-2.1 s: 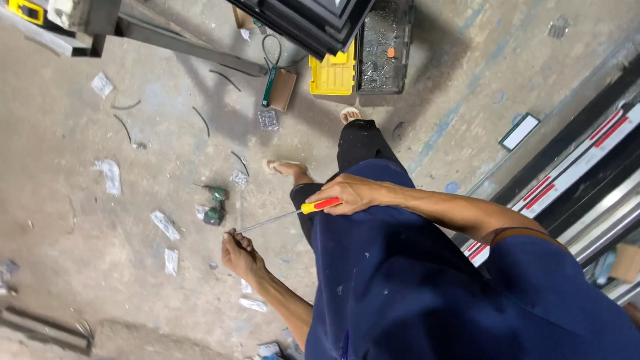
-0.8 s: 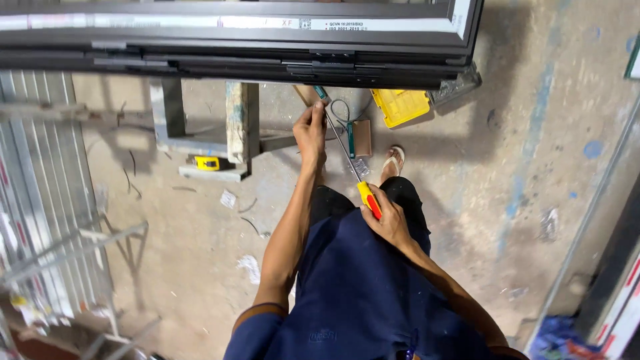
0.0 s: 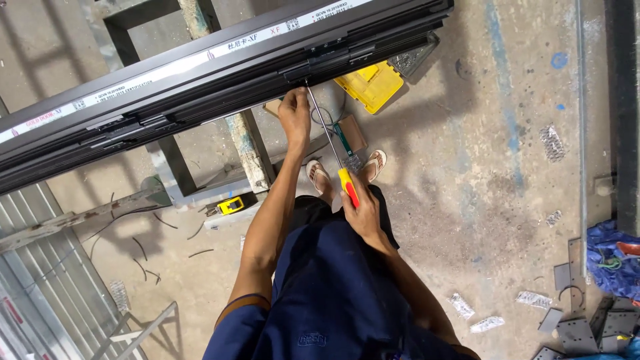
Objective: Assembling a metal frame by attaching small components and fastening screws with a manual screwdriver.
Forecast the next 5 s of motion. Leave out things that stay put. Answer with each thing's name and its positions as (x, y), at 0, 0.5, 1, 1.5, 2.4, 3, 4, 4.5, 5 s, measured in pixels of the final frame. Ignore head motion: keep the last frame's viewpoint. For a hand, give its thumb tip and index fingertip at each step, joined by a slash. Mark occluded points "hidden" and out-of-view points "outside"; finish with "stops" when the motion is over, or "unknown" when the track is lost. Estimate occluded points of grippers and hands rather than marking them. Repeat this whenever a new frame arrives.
yellow and red screwdriver: (343, 171) (372, 179) (386, 173) (420, 182) (448, 231) (410, 226) (358, 266) (416, 242) (376, 216)
left hand: (303, 89)/(309, 93) (310, 86)/(301, 90) (289, 102)/(291, 104) (317, 199)/(319, 197) (350, 192)/(353, 198) (315, 157)/(312, 165) (306, 167)/(305, 165) (382, 172)/(385, 175) (326, 132)/(326, 146)
right hand: (342, 190)/(348, 171) (370, 201)/(378, 185) (391, 192)/(394, 174) (422, 201)/(426, 186) (447, 245)/(446, 237) (410, 228)/(405, 238) (381, 210)/(385, 213) (419, 261)/(423, 245) (381, 241)/(387, 221)

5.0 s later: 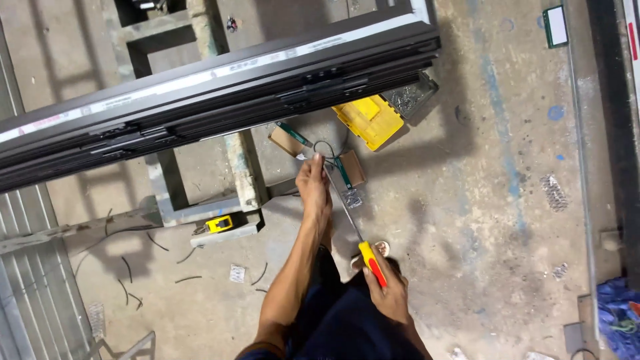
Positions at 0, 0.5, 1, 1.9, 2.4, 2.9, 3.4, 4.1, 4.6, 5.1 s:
yellow and red screwdriver: (363, 243) (324, 196) (324, 187) (325, 187) (329, 186) (318, 189) (321, 188) (325, 189) (321, 191) (319, 187)
left hand: (318, 158)/(317, 171) (303, 119)/(308, 123) (301, 123)/(305, 125) (318, 143)/(323, 151) (319, 136)/(320, 148) (287, 116)/(284, 113) (290, 119)/(283, 114) (293, 113)/(287, 110) (289, 112)/(285, 111) (285, 115)/(285, 113)
right hand: (367, 270)/(374, 249) (322, 219)/(329, 200) (325, 206)/(327, 192) (318, 213)/(336, 202) (326, 207)/(334, 203) (326, 201)/(317, 209) (327, 196)/(317, 203) (330, 195)/(323, 201) (328, 186)/(321, 207) (327, 185)/(310, 201)

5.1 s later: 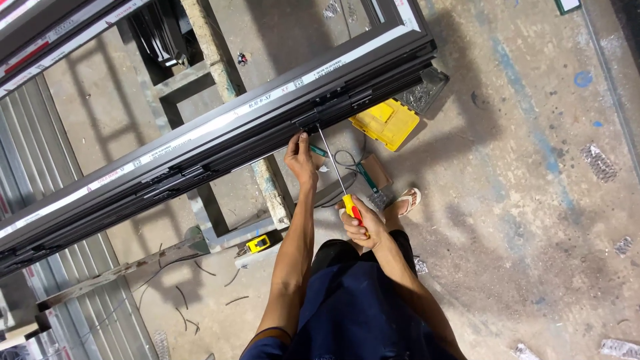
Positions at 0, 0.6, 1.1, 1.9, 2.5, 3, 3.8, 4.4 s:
yellow and red screwdriver: (346, 196) (361, 215) (363, 227) (345, 209) (339, 203) stops
left hand: (304, 133)/(303, 131) (317, 171)/(320, 165) (322, 157)/(323, 151) (313, 136)/(316, 138) (319, 158)/(328, 159) (323, 155)/(330, 159) (324, 148)/(325, 157) (313, 184)/(316, 179)
right hand: (353, 193)/(339, 210) (359, 229)/(363, 214) (361, 244)/(367, 228) (343, 224)/(350, 207) (348, 206)/(335, 213) (354, 208)/(342, 219) (349, 211)/(339, 220) (344, 208)/(337, 210)

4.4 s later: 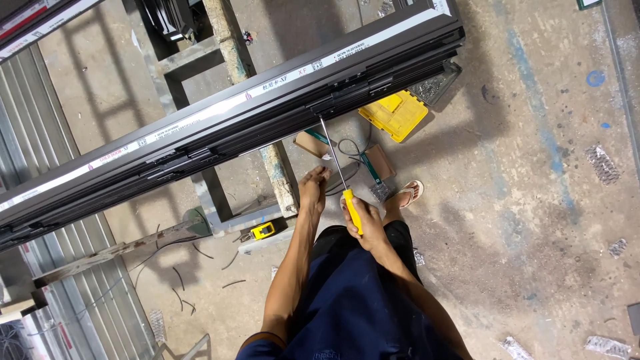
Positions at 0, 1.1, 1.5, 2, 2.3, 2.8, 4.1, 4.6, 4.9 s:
yellow and red screwdriver: (347, 191) (367, 184) (362, 183) (367, 200) (314, 246) (265, 253) (252, 163) stops
left hand: (320, 172)/(323, 167) (324, 194)/(325, 189) (316, 201)/(321, 203) (307, 210)/(312, 212) (249, 196)/(257, 194) (217, 185)/(222, 190) (177, 197)/(176, 186) (222, 176)/(195, 168) (217, 172)/(199, 167)
right hand: (352, 197)/(344, 199) (367, 194)/(369, 185) (369, 187)/(356, 188) (370, 217)/(366, 203) (323, 265)/(317, 243) (266, 273)/(268, 252) (237, 165)/(237, 151) (235, 169)/(233, 155) (233, 169)/(230, 159)

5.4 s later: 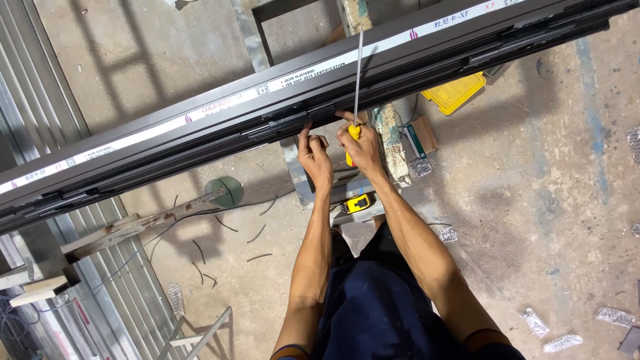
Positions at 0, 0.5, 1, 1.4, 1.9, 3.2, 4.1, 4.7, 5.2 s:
yellow and red screwdriver: (355, 126) (354, 127) (365, 138) (359, 232) (356, 234) (354, 199) (351, 199) (344, 201) (336, 209)
left hand: (313, 136)/(311, 120) (313, 130)/(313, 120) (309, 140)/(308, 135) (316, 146)/(324, 148) (327, 144)/(333, 150) (343, 146)/(345, 154) (341, 140)/(342, 151) (272, 66)/(279, 85) (276, 58)/(257, 39)
right hand: (340, 131)/(336, 122) (337, 134)/(334, 121) (347, 143)/(346, 131) (359, 247)/(360, 222) (354, 246)/(356, 226) (363, 212)/(358, 211) (362, 208)/(344, 212) (353, 207)/(343, 219) (345, 217)/(336, 228)

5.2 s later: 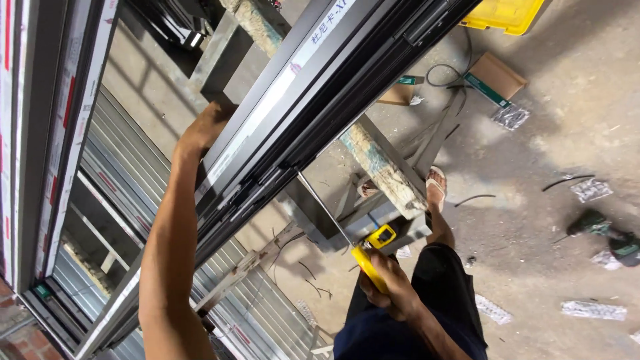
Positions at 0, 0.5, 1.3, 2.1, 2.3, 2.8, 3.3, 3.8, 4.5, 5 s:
yellow and red screwdriver: (356, 250) (353, 257) (358, 257) (365, 260) (364, 259) (367, 254) (368, 238) (377, 236) (370, 286) (364, 295)
left hand: (239, 121)/(223, 107) (245, 126)/(255, 122) (247, 123)/(256, 117) (251, 124)/(259, 122) (250, 125)/(258, 123) (239, 133)/(244, 137) (157, 94)/(180, 104) (335, 266)/(334, 255) (317, 238)/(319, 229) (310, 235)/(318, 228)
right hand: (368, 257)/(363, 273) (360, 263)/(354, 259) (369, 259)/(354, 268) (382, 256)/(362, 263) (368, 273)/(369, 259) (380, 255)/(359, 264) (366, 251)/(374, 229) (381, 255)/(383, 233) (368, 304)/(376, 281) (362, 314)/(370, 290)

